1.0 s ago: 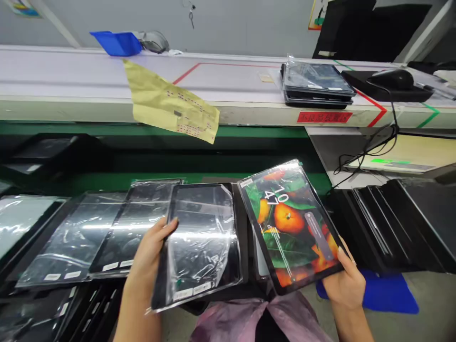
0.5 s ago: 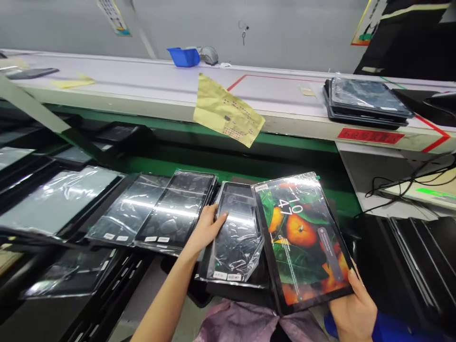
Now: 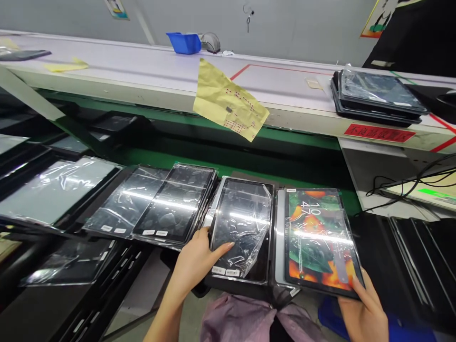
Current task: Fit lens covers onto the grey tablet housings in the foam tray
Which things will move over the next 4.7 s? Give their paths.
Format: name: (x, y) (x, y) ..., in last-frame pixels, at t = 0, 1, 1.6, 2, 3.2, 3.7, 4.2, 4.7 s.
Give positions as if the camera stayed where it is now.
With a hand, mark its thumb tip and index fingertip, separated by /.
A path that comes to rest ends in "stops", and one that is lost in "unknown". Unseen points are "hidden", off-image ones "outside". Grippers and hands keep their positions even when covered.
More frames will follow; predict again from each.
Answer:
dark-screen tablet in plastic film: (241, 228) (330, 221) (370, 127) (392, 74) stops
tablet with lit orange wallpaper: (319, 239) hidden (302, 237) (302, 237) outside outside outside outside
grey tablet housing in plastic film: (281, 237) (281, 237) (281, 237) (281, 237) (281, 237) (281, 237) (328, 244) (326, 244)
black foam tray: hidden (336, 224) (372, 145) (394, 95) stops
left hand: (229, 241)/(214, 232) (285, 241)/(284, 224) (291, 253)/(273, 244) (288, 251)/(271, 243) (308, 279)/(327, 258) unknown
right hand: (347, 278)/(351, 265) (352, 270)/(349, 246) unknown

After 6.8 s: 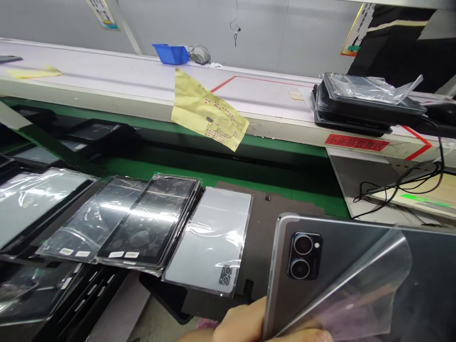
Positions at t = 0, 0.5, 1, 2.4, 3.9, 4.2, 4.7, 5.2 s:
grey tablet housing in plastic film: hidden hidden (326, 290) (334, 313) (324, 316) (324, 317) (320, 318) (318, 318)

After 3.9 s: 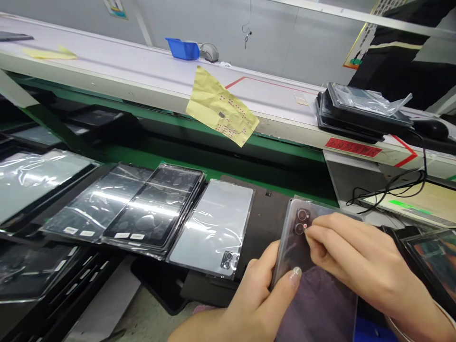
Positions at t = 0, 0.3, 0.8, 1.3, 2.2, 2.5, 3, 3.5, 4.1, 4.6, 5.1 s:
grey tablet housing in plastic film: (317, 283) (317, 284) (313, 285) (311, 285) (311, 285) (301, 279) (305, 283) (251, 262) (232, 259) (239, 263) (243, 265)
left hand: (296, 269)/(304, 249) (295, 270)/(302, 249) (297, 271)/(304, 252) (294, 268)/(303, 255) (294, 266)/(300, 243) (286, 261)/(291, 239) (288, 263)/(294, 241) (232, 231)/(225, 216) (217, 234)/(209, 219) (225, 232)/(219, 216) (230, 236)/(226, 219)
right hand: (315, 239)/(311, 246) (318, 236)/(316, 242) (311, 230)/(311, 245) (309, 235)/(315, 255) (308, 236)/(298, 231) (306, 243)/(299, 242) (298, 244)/(292, 247) (306, 239)/(304, 244) (299, 228)/(302, 240) (307, 233)/(306, 238) (320, 227)/(320, 230)

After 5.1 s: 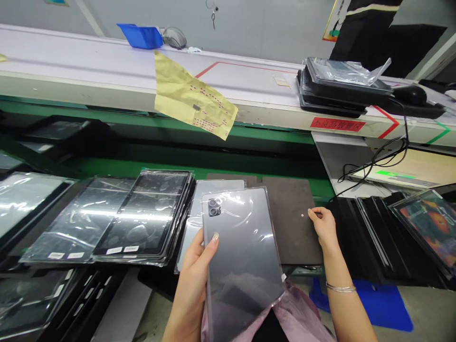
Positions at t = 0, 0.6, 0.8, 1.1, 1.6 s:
grey tablet housing in plastic film: (241, 258) (284, 245) (287, 243) (300, 239) (312, 247)
grey tablet housing in plastic film: (196, 214) (196, 214) (192, 237) hidden (272, 264)
left hand: (223, 233)/(218, 216) (200, 224)/(189, 226) (195, 228)/(186, 241) (185, 212)/(176, 217) (275, 207)/(278, 214)
right hand: (314, 208)/(315, 211) (298, 224)/(297, 212) (300, 225)/(299, 214) (315, 215)/(309, 209) (298, 205)/(283, 209)

